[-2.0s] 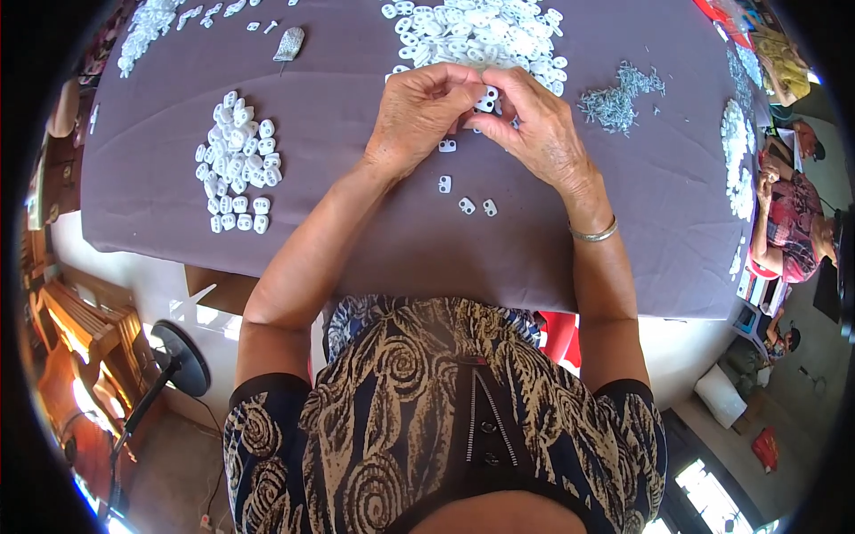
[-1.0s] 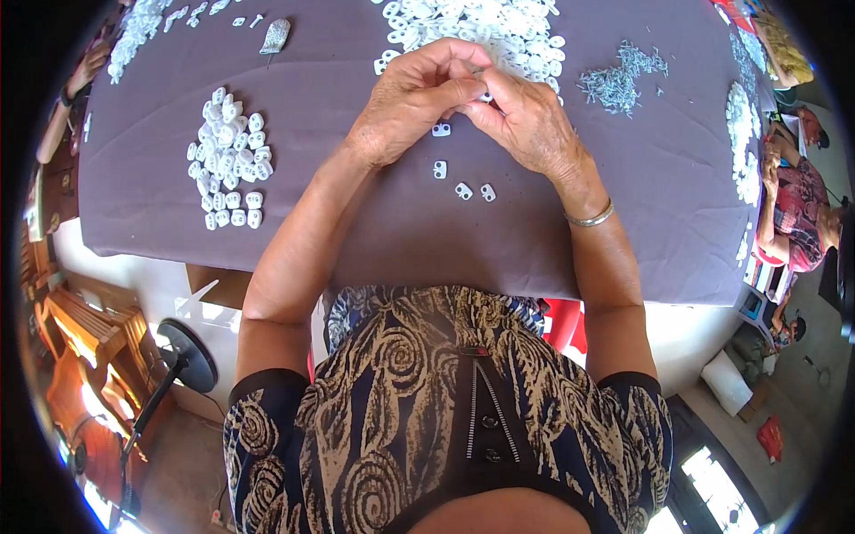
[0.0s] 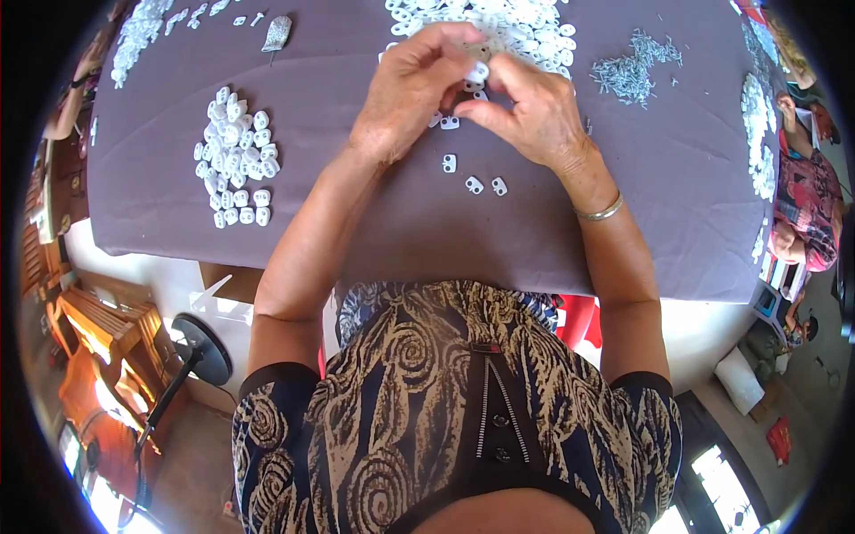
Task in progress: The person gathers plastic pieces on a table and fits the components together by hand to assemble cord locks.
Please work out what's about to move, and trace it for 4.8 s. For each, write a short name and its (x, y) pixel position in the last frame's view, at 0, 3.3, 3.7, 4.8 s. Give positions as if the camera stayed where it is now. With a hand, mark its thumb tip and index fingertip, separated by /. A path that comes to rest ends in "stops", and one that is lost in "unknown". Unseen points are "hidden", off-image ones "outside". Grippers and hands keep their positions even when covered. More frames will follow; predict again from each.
white plastic cord lock: (477, 72) (288, 189) stops
white cord lock plunger: hidden (359, 95) (474, 58) (489, 67)
left hand: (467, 56)/(485, 47) (142, 83)/(136, 84) (466, 71)/(467, 44) (486, 73)/(492, 64)
right hand: (471, 86)/(494, 81) (358, 94)/(356, 80) (491, 55)/(476, 45) (504, 72)/(500, 74)

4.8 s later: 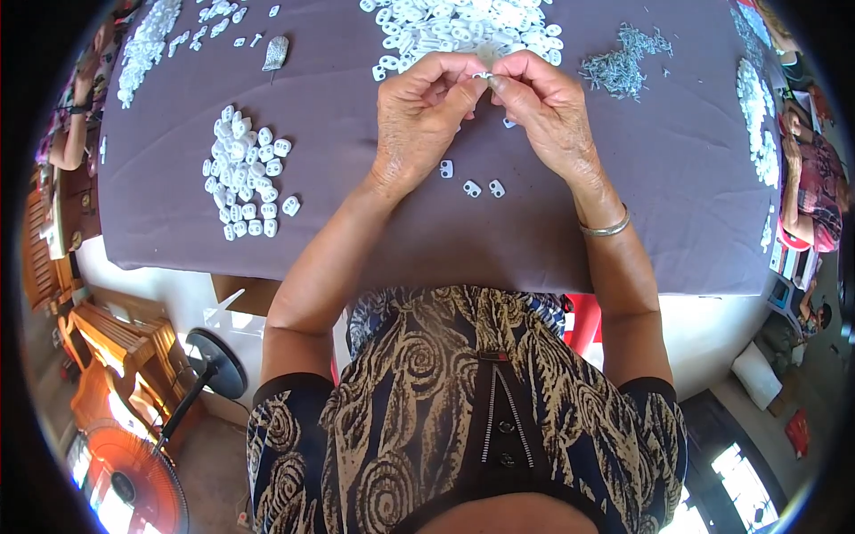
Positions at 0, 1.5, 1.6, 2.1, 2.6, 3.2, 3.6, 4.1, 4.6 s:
white cord lock plunger: (482, 76) (451, 62) (453, 62) (455, 67) (467, 72) (484, 84) stops
left hand: (479, 83)/(484, 73) (453, 68)/(444, 40) (454, 67)/(444, 39) (456, 73)/(448, 44) (466, 78)/(459, 49) (479, 88)/(475, 57) stops
right hand: (497, 80)/(493, 82) (555, 103)/(555, 98) (557, 102)/(557, 98) (534, 87)/(531, 82) (546, 87)/(549, 86) (500, 65)/(490, 60) (492, 70)/(487, 70) stops

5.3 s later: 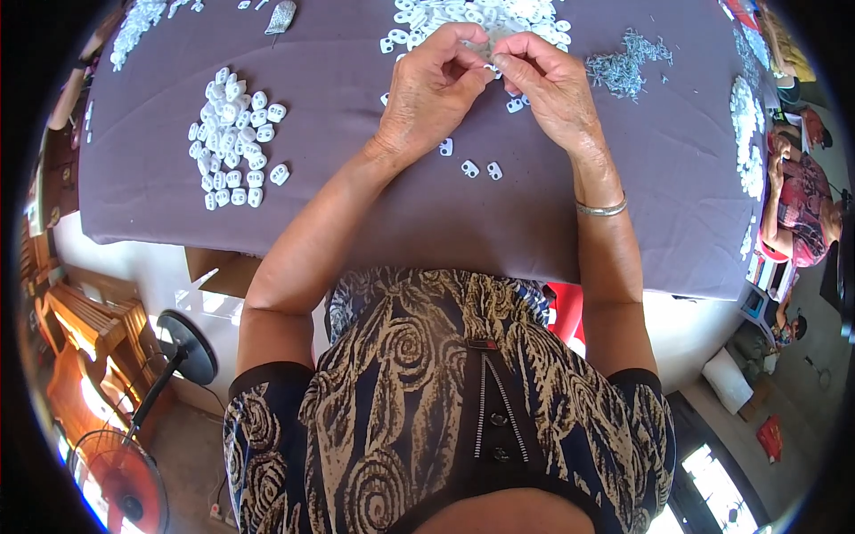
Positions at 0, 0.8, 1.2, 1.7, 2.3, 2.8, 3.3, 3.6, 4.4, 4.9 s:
white cord lock plunger: (493, 69) (473, 55) (410, 7) (427, 11) (436, 17) (443, 22) (469, 51) (491, 80) stops
white two-hole cord lock housing: hidden hidden (473, 83) (473, 86) (476, 78) (469, 79) (501, 68) (501, 53) (494, 65) (493, 68)
left hand: (484, 71)/(484, 44) (475, 55)/(471, 30) (406, 8)/outside (417, 15)/outside unknown
right hand: (498, 55)/(492, 54) (487, 52)/(484, 44) (494, 51)/(494, 45) (477, 91)/(479, 78) (485, 85)/(476, 73) (481, 81)/(472, 68) (507, 71)/(508, 65) (512, 52)/(505, 45) (503, 62)/(498, 54) (501, 66)/(495, 56)

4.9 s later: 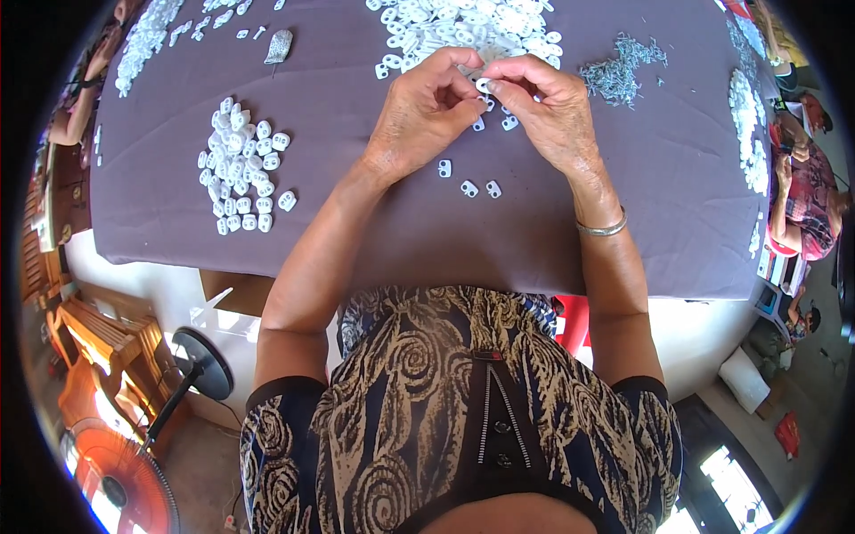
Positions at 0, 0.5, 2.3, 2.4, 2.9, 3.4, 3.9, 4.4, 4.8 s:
wooden toothpick: (593, 187) (593, 187) (593, 187) (593, 187) (593, 187) (593, 187) (568, 156) (505, 97) (505, 97)
white cord lock plunger: (485, 101) (480, 93) (484, 95) (484, 95) (475, 78) hidden hidden hidden hidden
left hand: (480, 105)/(483, 68) (479, 93)/(473, 56) (479, 98)/(483, 69) (479, 98)/(482, 71) (470, 86)/(472, 72) (481, 79)/(486, 71) (470, 71)/(479, 69) (477, 78)/(485, 78) (476, 80)/(482, 79)
right hand: (493, 83)/(486, 73) (497, 81)/(491, 73) (503, 78)/(491, 69) (505, 76)/(493, 67) (512, 90)/(501, 85) (569, 122)/(571, 113) (580, 157)/(585, 157) (521, 100)/(524, 94) (528, 105)/(528, 99)

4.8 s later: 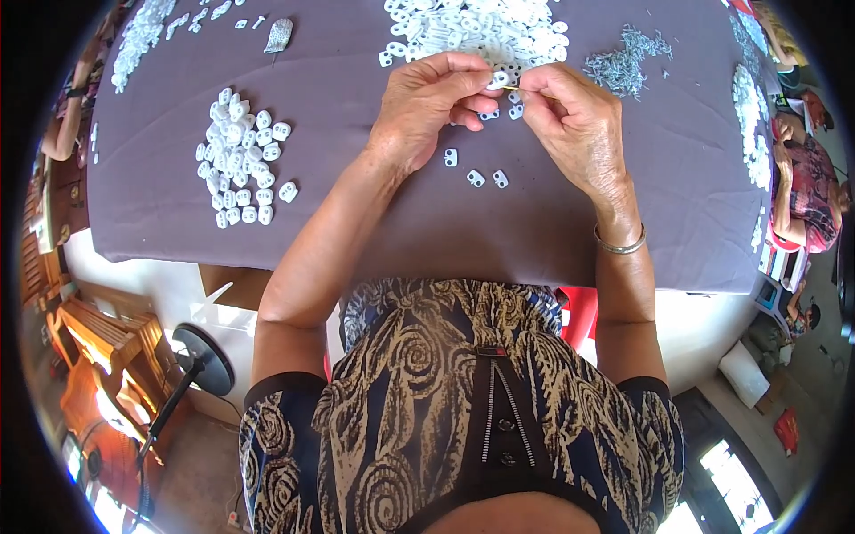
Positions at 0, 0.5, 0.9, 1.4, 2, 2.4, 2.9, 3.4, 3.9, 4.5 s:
wooden toothpick: (513, 88) (513, 88) (499, 101) (512, 116) (527, 133) stops
white two-hole cord lock housing: (498, 80) (501, 83) (495, 84) (498, 82) (511, 92) hidden hidden hidden hidden hidden
left hand: (482, 71)/(488, 70) (486, 73)/(492, 72) (486, 77)/(490, 75) (486, 77)/(491, 74) (505, 87)/(506, 74) (505, 101)/(504, 79) (488, 82)/(492, 77) (487, 78)/(488, 66) (490, 78)/(495, 62) (472, 66)/(478, 57)
right hand: (535, 97)/(536, 91) (528, 93)/(528, 88) (516, 99)/(513, 93) (535, 112)/(535, 110) (515, 87)/(511, 81) (561, 69)/(559, 66) (543, 104)/(547, 98) (529, 99)/(532, 99) (511, 75)/(506, 71) (507, 93)/(513, 93)

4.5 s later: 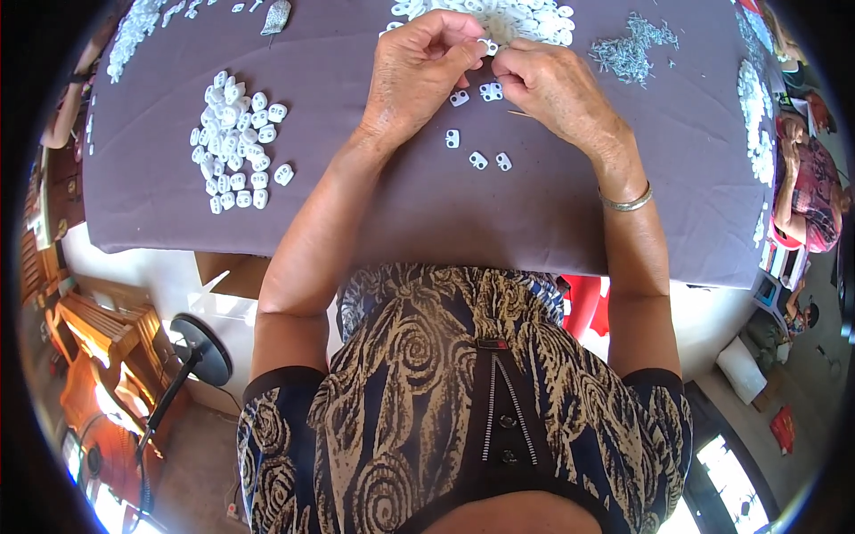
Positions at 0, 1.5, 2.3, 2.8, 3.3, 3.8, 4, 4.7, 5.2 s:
left hand: (476, 47)/(482, 38) (501, 57)/(501, 23) (493, 63)/(495, 35) (492, 78)/(497, 55) (494, 66)/(494, 37) (499, 86)/(502, 44) (500, 84)/(501, 43) (510, 87)/(504, 83) (500, 81)/(492, 80)
right hand: (511, 76)/(517, 76) (512, 58)/(504, 46) (509, 84)/(514, 80) (509, 83)/(509, 81) (529, 50)/(515, 48) (513, 65)/(506, 60) (511, 70)/(506, 66) stops

